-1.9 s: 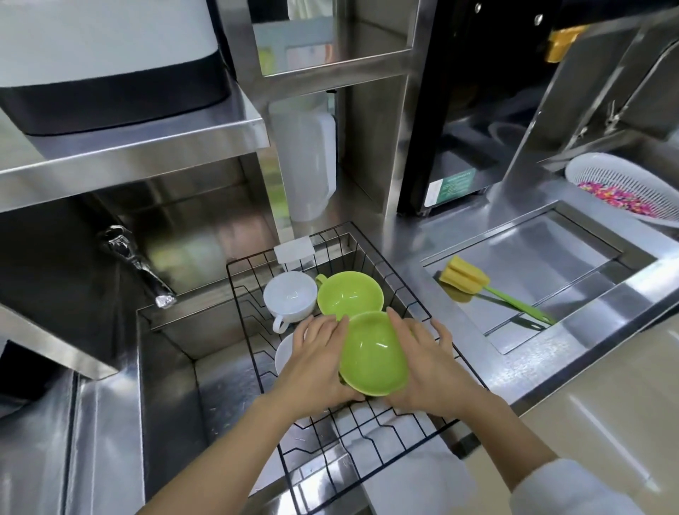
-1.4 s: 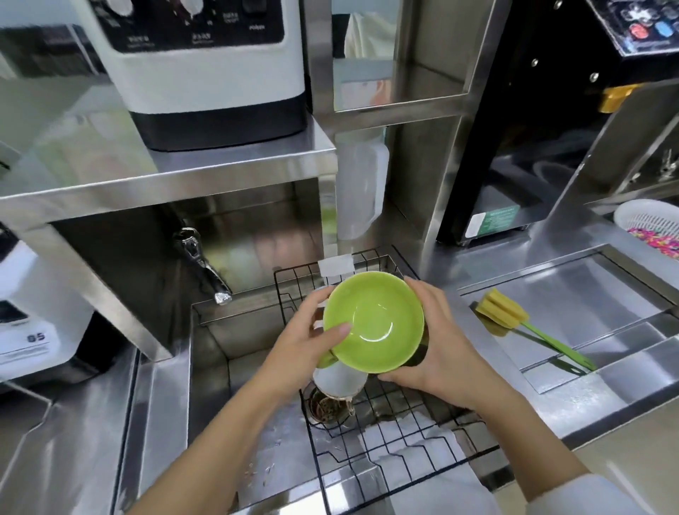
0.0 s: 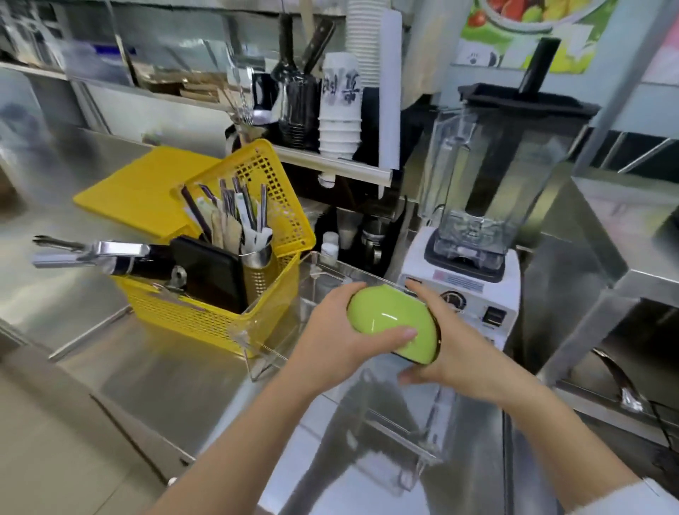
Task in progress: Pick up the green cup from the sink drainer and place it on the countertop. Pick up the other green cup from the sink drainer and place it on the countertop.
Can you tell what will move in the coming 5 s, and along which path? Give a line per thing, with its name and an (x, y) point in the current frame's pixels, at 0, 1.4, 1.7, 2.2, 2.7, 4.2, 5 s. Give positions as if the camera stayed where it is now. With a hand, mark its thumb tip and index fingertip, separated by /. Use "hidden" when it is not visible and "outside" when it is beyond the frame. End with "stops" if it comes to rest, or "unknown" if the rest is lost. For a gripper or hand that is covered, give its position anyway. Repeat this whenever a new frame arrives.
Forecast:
green cup: (393, 322) (334, 295) (334, 294) (325, 295) stops
green cup: outside outside outside outside outside outside (615, 375)
left hand: (420, 339)/(382, 282) (344, 319)/(311, 270) (355, 302)/(319, 249) (597, 366)/(550, 297) outside outside (665, 368)/(573, 339)
right hand: (391, 378)/(402, 279) (335, 325)/(329, 258) (346, 316)/(355, 248) (560, 381)/(593, 306) outside outside (678, 440)/(655, 363)

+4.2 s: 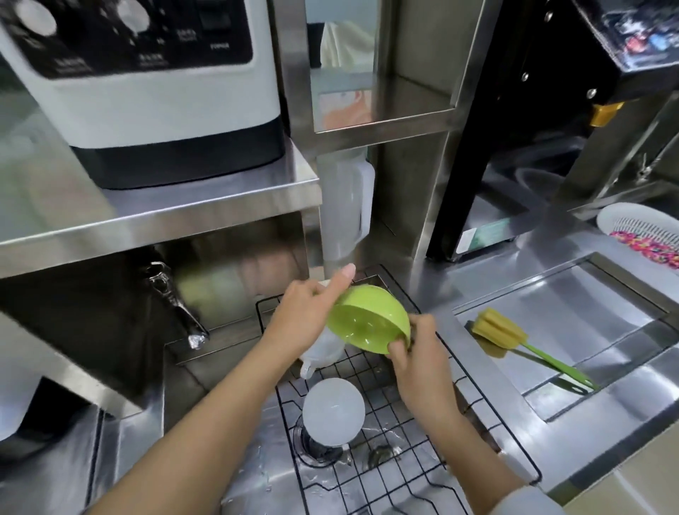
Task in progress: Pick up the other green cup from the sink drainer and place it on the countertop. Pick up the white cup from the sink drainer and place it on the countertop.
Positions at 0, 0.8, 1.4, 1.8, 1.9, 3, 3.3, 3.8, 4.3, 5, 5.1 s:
green cup: (368, 319) outside outside outside outside outside stops
white cup with logo and gold handle: (333, 411) (333, 411) (333, 411) (333, 411) (333, 411) (333, 411) (333, 411) (354, 394) (348, 396) (170, 377) (66, 415)
left hand: (357, 266)/(335, 305) outside outside outside outside outside (259, 417)/(257, 396) (376, 439)/(363, 373) (365, 428)/(349, 357) (211, 434)/(148, 357) (135, 459)/(49, 386)
right hand: (396, 336)/(400, 325) outside outside outside outside outside/(39, 365) (305, 379)/(328, 366) (365, 386)/(378, 404) (353, 384)/(358, 379) (175, 389)/(203, 359) (57, 441)/(116, 377)

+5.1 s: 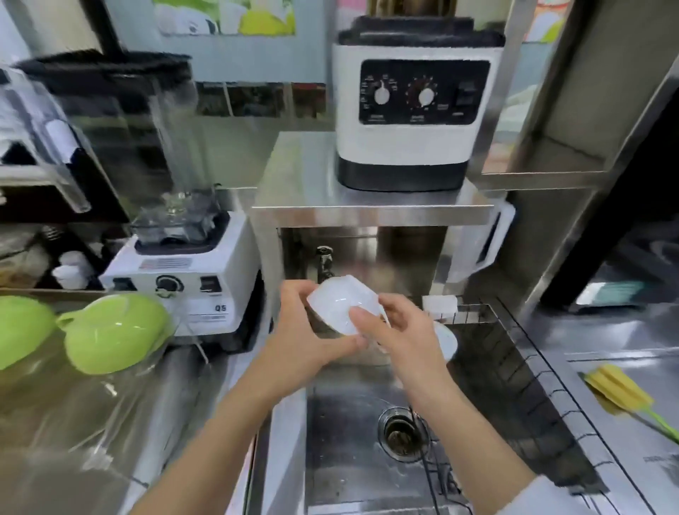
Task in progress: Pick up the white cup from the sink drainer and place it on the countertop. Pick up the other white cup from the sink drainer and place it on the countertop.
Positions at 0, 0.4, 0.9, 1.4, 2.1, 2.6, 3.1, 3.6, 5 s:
white cup with logo and gold handle: (345, 305) (73, 351) outside outside outside outside stops
plain white cup: (443, 342) (443, 342) (443, 342) (443, 342) (443, 342) (443, 342) (443, 342) (435, 340) (403, 321)
left hand: (373, 343)/(326, 290) (90, 408)/(52, 315) outside outside outside outside (377, 342)/(362, 283) (454, 357)/(428, 315) (410, 345)/(394, 299)
right hand: (348, 314)/(357, 297) (23, 406)/(83, 318) outside outside outside outside/(27, 303) (356, 342)/(377, 288) (438, 368)/(453, 339) (411, 356)/(416, 300)

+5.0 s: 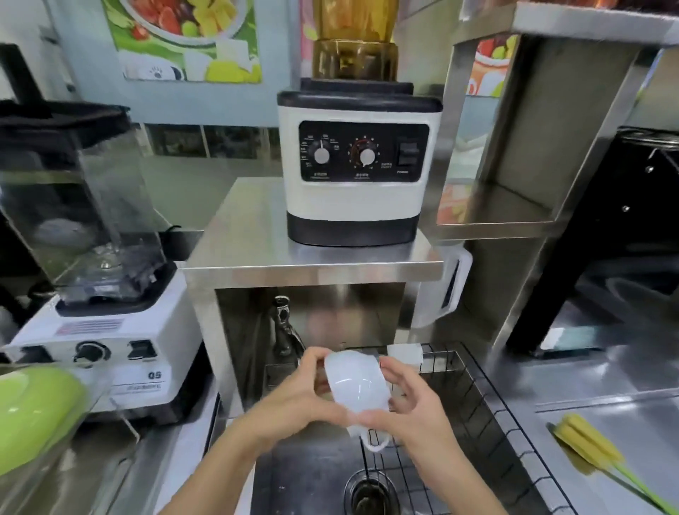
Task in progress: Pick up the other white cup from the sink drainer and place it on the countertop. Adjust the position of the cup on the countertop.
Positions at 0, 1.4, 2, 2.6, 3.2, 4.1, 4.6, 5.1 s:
plain white cup: (358, 385) outside outside outside outside outside outside outside
left hand: (358, 424)/(346, 362) outside outside outside outside outside outside outside
right hand: (358, 437)/(370, 363) outside outside outside outside outside outside outside

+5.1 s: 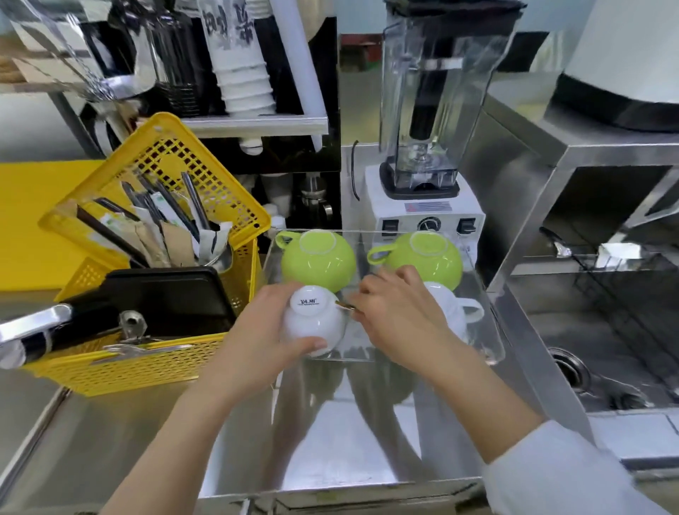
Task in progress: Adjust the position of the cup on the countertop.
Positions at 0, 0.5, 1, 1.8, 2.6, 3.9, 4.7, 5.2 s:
green cup: (318, 261) (318, 261) (318, 265) (326, 263) (283, 138) (308, 249) (315, 259) (316, 261)
left hand: (324, 336)/(310, 278) (328, 331)/(309, 272) (335, 264)/(337, 211) (304, 295)/(347, 232) (281, 104)/(280, 126) (323, 279)/(292, 217) (332, 281)/(293, 230) (333, 281)/(293, 225)
right hand: (367, 334)/(362, 323) (338, 299)/(352, 299) (340, 251)/(345, 247) (324, 285)/(334, 245) (326, 200)/(320, 158) (358, 243)/(362, 250) (363, 249)/(366, 252) (359, 254)/(367, 253)

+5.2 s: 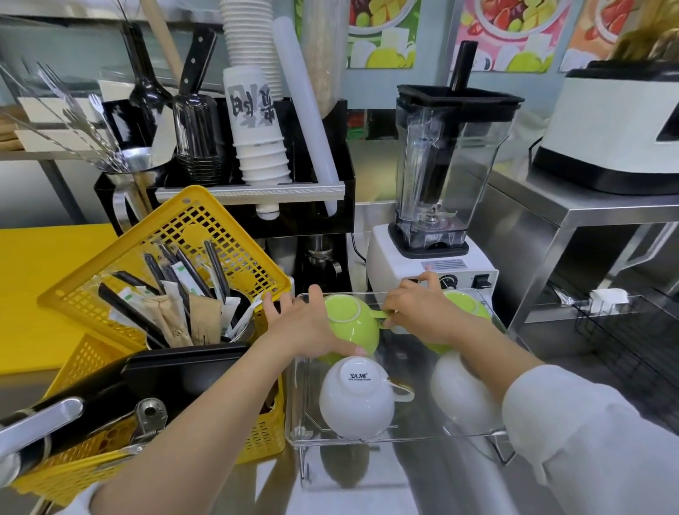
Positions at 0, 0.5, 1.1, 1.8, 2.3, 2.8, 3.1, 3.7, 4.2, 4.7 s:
green cup: (460, 316) (453, 323) (458, 321) (478, 306) (480, 215) (468, 255) (494, 257) (460, 293) (457, 305) (448, 312)
left hand: (369, 347)/(317, 289) (381, 285)/(358, 260) (447, 350)/(469, 295) (460, 338)/(507, 249) (508, 226)/(456, 165) (485, 215)/(436, 242) (491, 300)/(451, 215) (466, 331)/(436, 255) (468, 340)/(437, 268) (467, 342)/(431, 280)
right hand: (385, 315)/(391, 313) (424, 314)/(431, 280) (460, 343)/(461, 289) (476, 329)/(476, 266) (509, 281)/(511, 225) (499, 273)/(502, 272) (531, 269)/(530, 278) (491, 297)/(491, 304) (487, 306)/(494, 314) (477, 307)/(480, 311)

